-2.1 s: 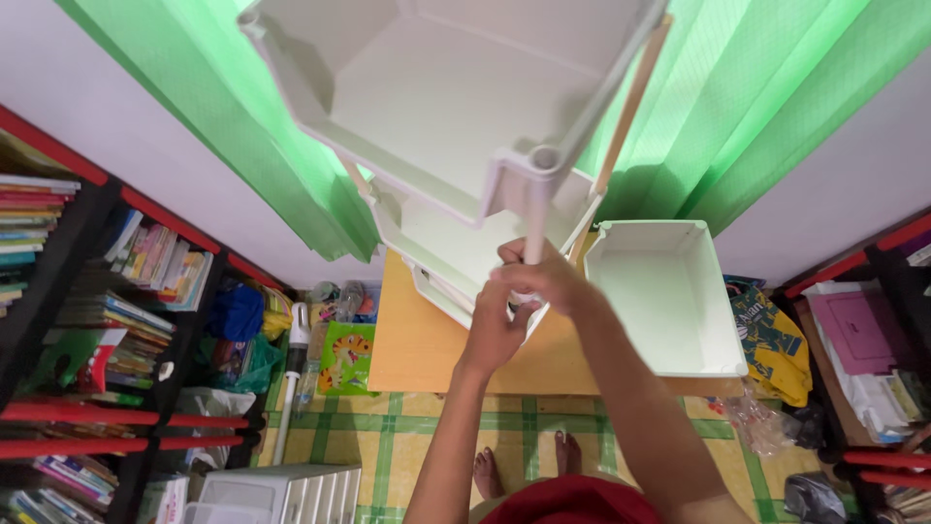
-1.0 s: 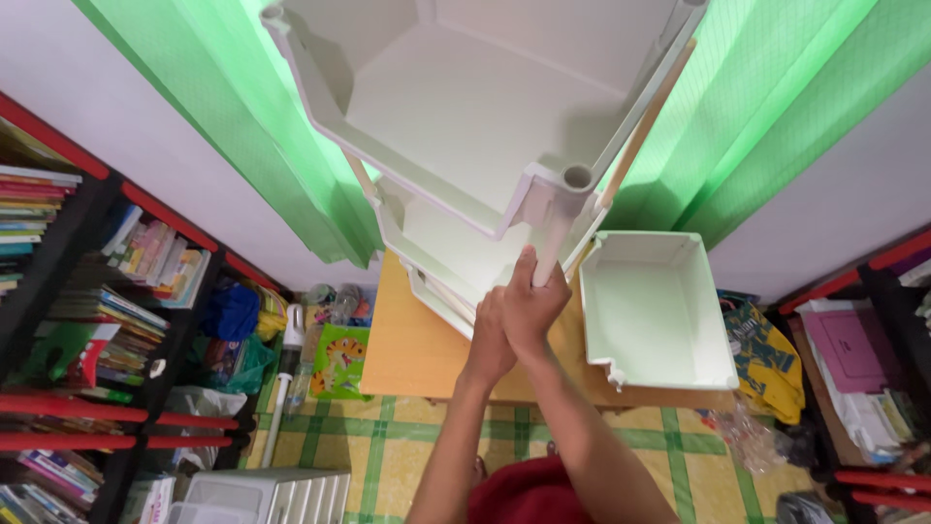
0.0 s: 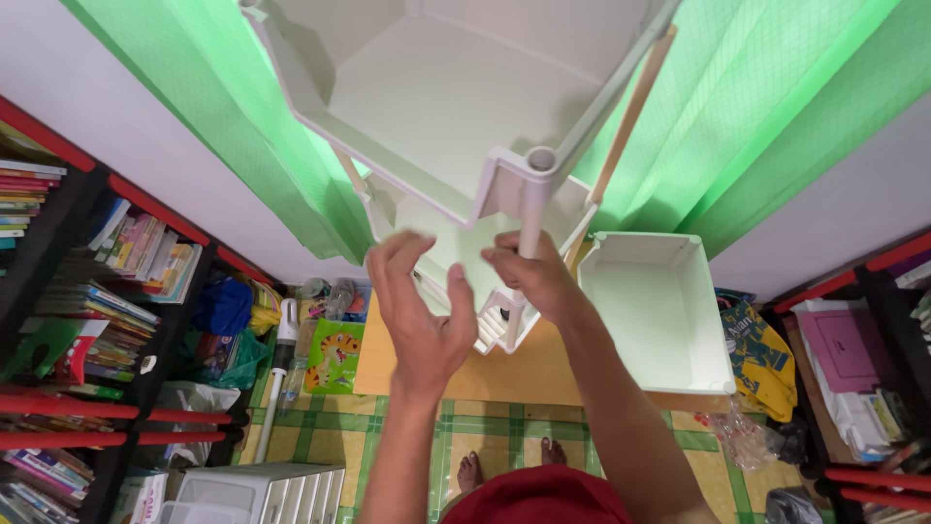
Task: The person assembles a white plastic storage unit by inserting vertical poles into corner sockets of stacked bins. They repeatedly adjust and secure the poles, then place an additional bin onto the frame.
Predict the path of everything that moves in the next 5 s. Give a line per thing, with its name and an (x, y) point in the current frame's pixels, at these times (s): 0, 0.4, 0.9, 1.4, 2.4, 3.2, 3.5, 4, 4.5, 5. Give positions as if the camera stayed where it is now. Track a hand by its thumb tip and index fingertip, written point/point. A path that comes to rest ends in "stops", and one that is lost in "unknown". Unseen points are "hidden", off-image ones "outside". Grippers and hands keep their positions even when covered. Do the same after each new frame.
left hand: (454, 270)/(428, 239) (504, 173)/(512, 150) (500, 180)/(497, 151) (484, 172)/(484, 146) (508, 176)/(494, 157) (514, 170)/(493, 163) (514, 166)/(498, 172) (516, 158)/(495, 171) (526, 166)/(505, 159) (558, 258)/(538, 252)
right hand: (492, 250)/(509, 269) (506, 239)/(501, 254) (494, 249)/(489, 254) (489, 229)/(485, 247) (486, 253)/(494, 266) (494, 236)/(491, 248) (480, 257)/(509, 266) (489, 246)/(499, 269) (491, 247)/(494, 260) (498, 289)/(497, 271)

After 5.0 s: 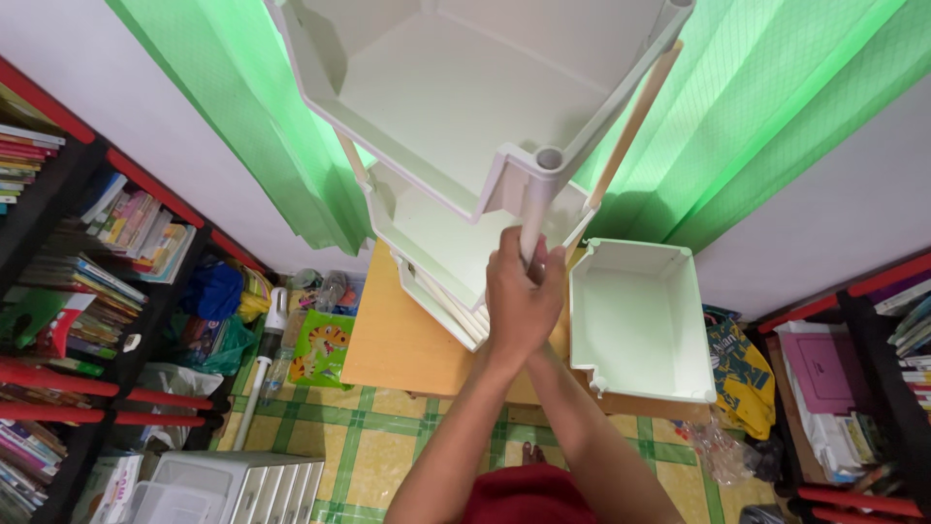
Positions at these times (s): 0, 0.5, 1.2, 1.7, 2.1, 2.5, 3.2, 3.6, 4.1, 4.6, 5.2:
white plastic bin: (468, 80) (468, 80) (468, 80) (473, 73) (474, 75) (473, 72) (474, 73) (511, 122) (476, 82) (468, 83) (478, 81)
cream plastic pole: (527, 259) (526, 260) (519, 260) (515, 264) (515, 265) (514, 265) (512, 262) (547, 296) (520, 254) (526, 245) (498, 256)
left hand: (558, 255)/(538, 248) (575, 248)/(533, 273) (558, 252)/(538, 277) (547, 272)/(512, 286) (548, 269)/(521, 289) (550, 271)/(526, 284) (545, 273)/(528, 279) (544, 253)/(539, 268) (551, 263)/(537, 276) (553, 255)/(549, 265) (536, 259)/(505, 276)
right hand: (495, 283)/(495, 266) (494, 268)/(510, 242) (543, 268)/(539, 241) (634, 145)/(569, 129) (589, 159)/(535, 152) (587, 151)/(543, 139) (562, 177)/(533, 171) (564, 164)/(534, 151) (562, 175)/(539, 163) (577, 165)/(548, 153) (589, 164)/(559, 167)

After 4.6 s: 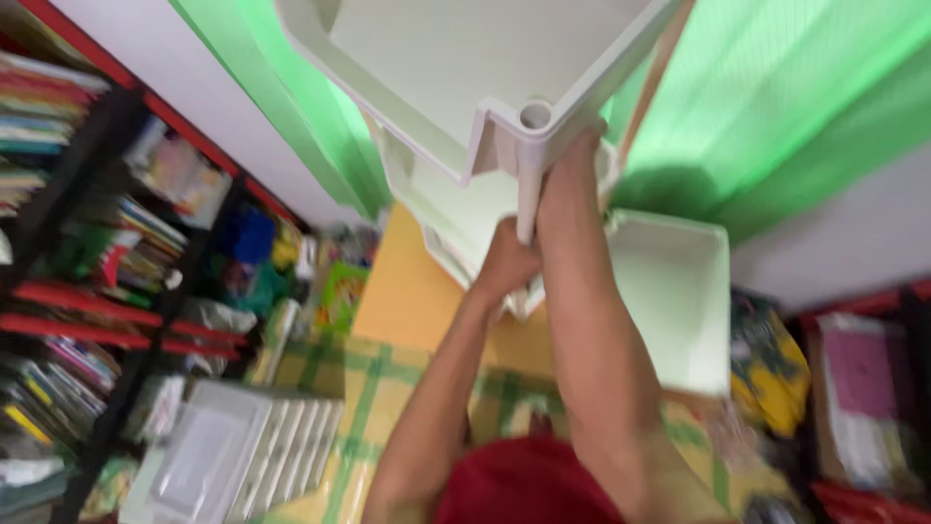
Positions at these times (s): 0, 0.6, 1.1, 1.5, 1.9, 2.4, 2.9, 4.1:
white plastic bin: (473, 51) (480, 50) (496, 67) (487, 59) (359, 6) (420, 58) (420, 58) (464, 37)
cream plastic pole: (525, 230) (493, 238) (491, 253) (485, 250) (477, 207) (467, 217) (484, 221) (506, 218)
left hand: (551, 244)/(546, 254) (530, 248)/(495, 262) (505, 253)/(494, 262) (509, 247)/(496, 258) (491, 241)/(488, 248) (486, 240)/(478, 256) (502, 244)/(489, 261) outside/(378, 20)
right hand: (587, 148)/(558, 132) (598, 149)/(564, 150) (541, 172)/(515, 153) (538, 185)/(499, 185) outside/(497, 0) (718, 35)/(665, 43) (592, 108)/(575, 127) (530, 184)/(523, 193)

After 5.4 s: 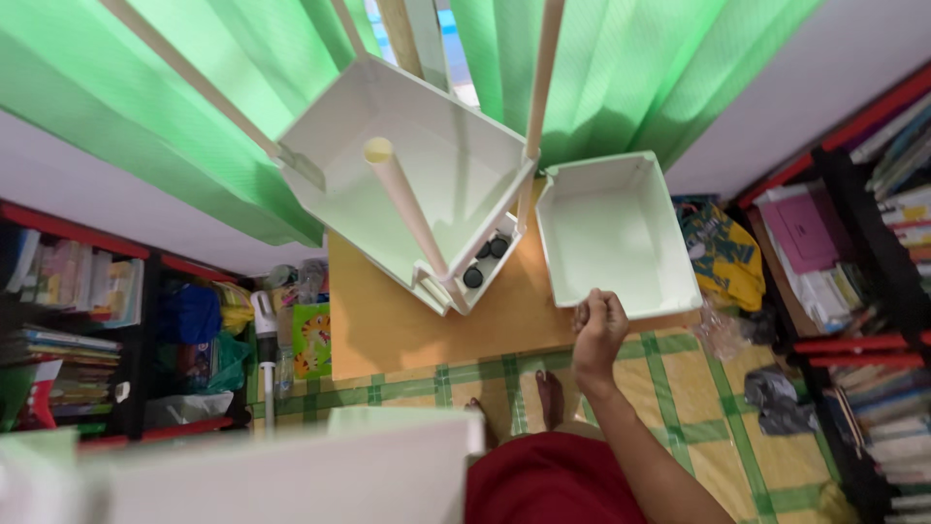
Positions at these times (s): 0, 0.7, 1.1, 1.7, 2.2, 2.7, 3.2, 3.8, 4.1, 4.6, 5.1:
white plastic bin: (284, 473) (599, 345) (649, 326) (675, 300) (673, 313) (633, 277) (638, 272) (674, 225) (751, 237) (865, 268) outside
left hand: (240, 433)/(247, 414) (472, 388)/(484, 378) (523, 344)/(530, 318) (537, 315)/(549, 305) (543, 300)/(548, 282) (534, 286)/(553, 284) (556, 345)/(559, 299) (576, 300)/(570, 266) (595, 280)/(611, 256) (709, 349)/(736, 336) (926, 487)/outside
right hand: (595, 291)/(588, 307) (683, 344)/(665, 326) (736, 320)/(719, 298) (763, 298)/(747, 274) (833, 300)/(762, 285) (718, 335)/(735, 291) (673, 317)/(686, 274) (623, 396)/(622, 330) (690, 404)/(708, 388) (832, 332)/(882, 308) outside

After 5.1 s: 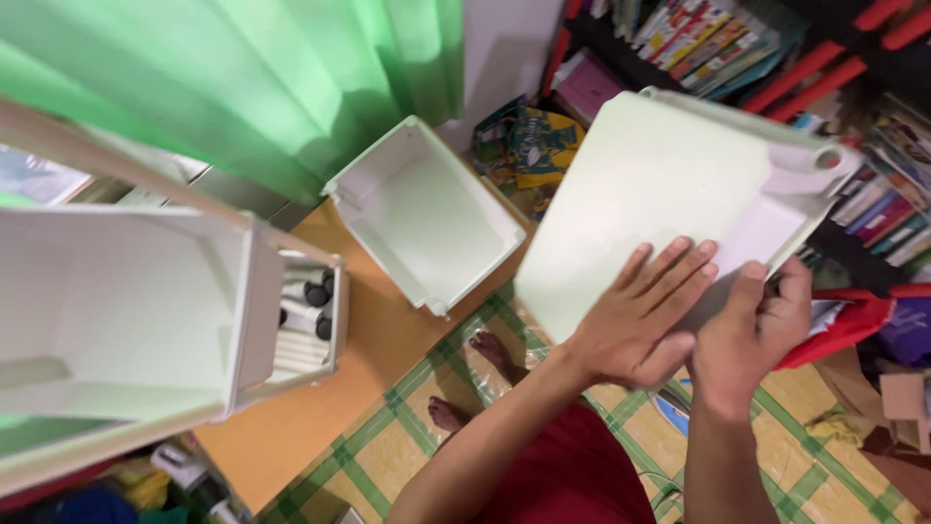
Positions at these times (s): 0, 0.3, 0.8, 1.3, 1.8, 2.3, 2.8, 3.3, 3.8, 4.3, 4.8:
white plastic bin: (676, 211) (825, 233) (865, 229) (878, 219) (690, 209) (636, 250) (686, 278) (482, 265) (403, 244) (380, 216) (396, 224)
left hand: (682, 344)/(698, 277) (632, 241)/(587, 209) (655, 224)/(616, 231) (646, 220)/(617, 225) (557, 251)/(568, 227) (507, 308)/(469, 255) (609, 339)/(591, 306) (416, 306)/(354, 283) (344, 275)/(317, 266) (373, 295)/(366, 281) (390, 299)/(382, 287)
right hand: (757, 273)/(761, 255) (906, 275)/(912, 255) (923, 275)/(916, 261) (900, 268)/(879, 258) (632, 345)/(614, 331) (538, 372)/(561, 308) (611, 395)/(617, 365) (588, 306)/(614, 261) (536, 244)/(541, 241) (487, 220)/(499, 220) (485, 225)/(503, 219)

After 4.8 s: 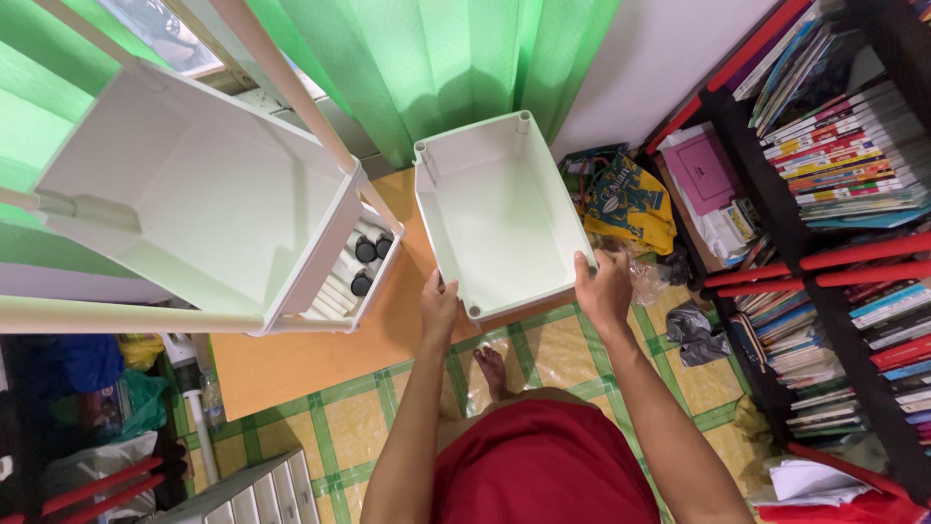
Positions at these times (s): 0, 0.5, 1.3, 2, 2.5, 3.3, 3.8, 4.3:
white plastic bin: (502, 218) (496, 218) (495, 217) (487, 217) (479, 214) (386, 266) stops
cream plastic pole: (124, 317) (124, 317) (124, 317) (124, 317) (124, 317) (124, 317) (153, 273) (202, 245)
left hand: (453, 280)/(449, 266) (458, 280)/(448, 275) (472, 304)/(462, 287) (463, 292)/(454, 295) (464, 284)/(453, 292) (257, 369)/(237, 359) (247, 322)/(222, 300) (238, 311)/(223, 312)
right hand: (577, 253)/(591, 255) (572, 259)/(585, 256) (563, 174)/(569, 171) (515, 163)/(535, 127) (547, 220)/(555, 201) (373, 278)/(371, 260) (50, 330)/(97, 328) outside

